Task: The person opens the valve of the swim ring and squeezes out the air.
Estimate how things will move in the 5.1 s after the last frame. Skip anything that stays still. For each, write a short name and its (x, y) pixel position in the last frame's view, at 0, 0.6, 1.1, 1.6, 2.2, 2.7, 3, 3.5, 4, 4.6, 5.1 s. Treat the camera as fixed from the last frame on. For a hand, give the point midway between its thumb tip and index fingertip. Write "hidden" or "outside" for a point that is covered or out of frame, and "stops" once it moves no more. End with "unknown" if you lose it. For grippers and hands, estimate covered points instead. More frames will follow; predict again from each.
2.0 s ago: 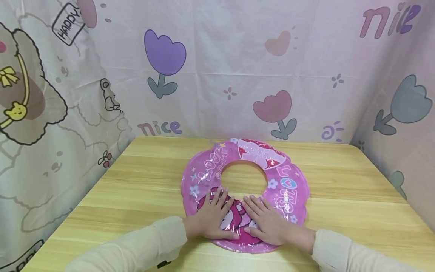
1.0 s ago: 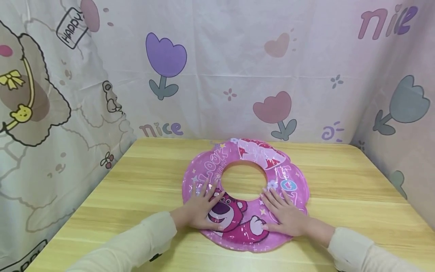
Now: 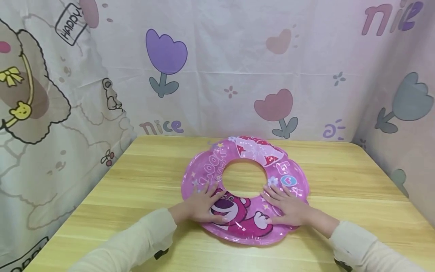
pink inflatable swim ring: (245, 188) (241, 185) (244, 186) (245, 186) (243, 185) (236, 184) (235, 184) (238, 186) (243, 186) stops
left hand: (222, 207) (225, 216) (231, 221) (221, 203) (230, 206) (238, 215) (246, 217) (264, 207) (223, 169) (211, 180) (213, 185)
right hand: (260, 208) (277, 190) (288, 174) (249, 200) (252, 207) (271, 196) (277, 190) (282, 178) (270, 178) (260, 197) (258, 199)

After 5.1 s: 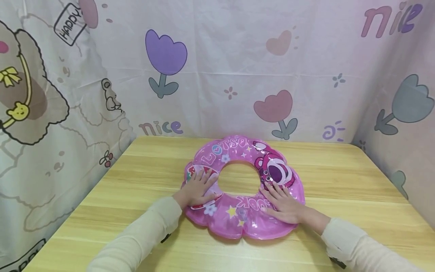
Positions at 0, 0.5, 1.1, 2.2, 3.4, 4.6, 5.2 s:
left hand: (212, 187) (213, 188) (214, 187) (241, 206) (242, 217) (222, 197) (224, 199)
right hand: (258, 200) (258, 201) (260, 199) (253, 207) (252, 219) (258, 195) (257, 197)

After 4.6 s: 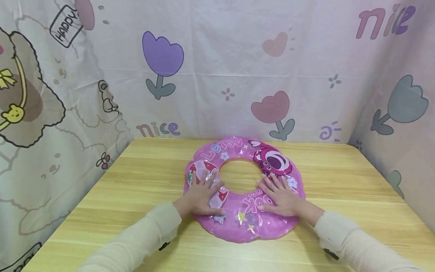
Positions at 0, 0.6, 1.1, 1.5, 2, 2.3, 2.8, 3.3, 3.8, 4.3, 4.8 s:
right hand: (256, 195) (254, 197) (254, 198) (252, 200) (250, 215) (249, 215) (259, 192) (266, 182) (265, 183) (264, 184) (262, 192)

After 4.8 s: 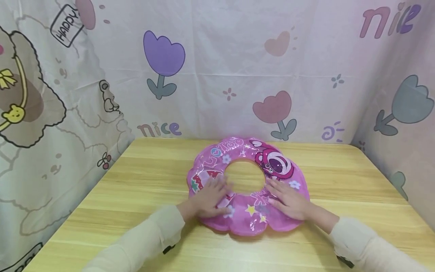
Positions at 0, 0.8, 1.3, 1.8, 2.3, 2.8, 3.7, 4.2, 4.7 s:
left hand: (229, 196) (246, 214) (250, 218) (234, 206) (229, 205) unknown
right hand: (264, 193) (258, 205) (259, 206) (269, 202) (274, 203) (277, 217) (278, 186) (290, 177) (271, 166)

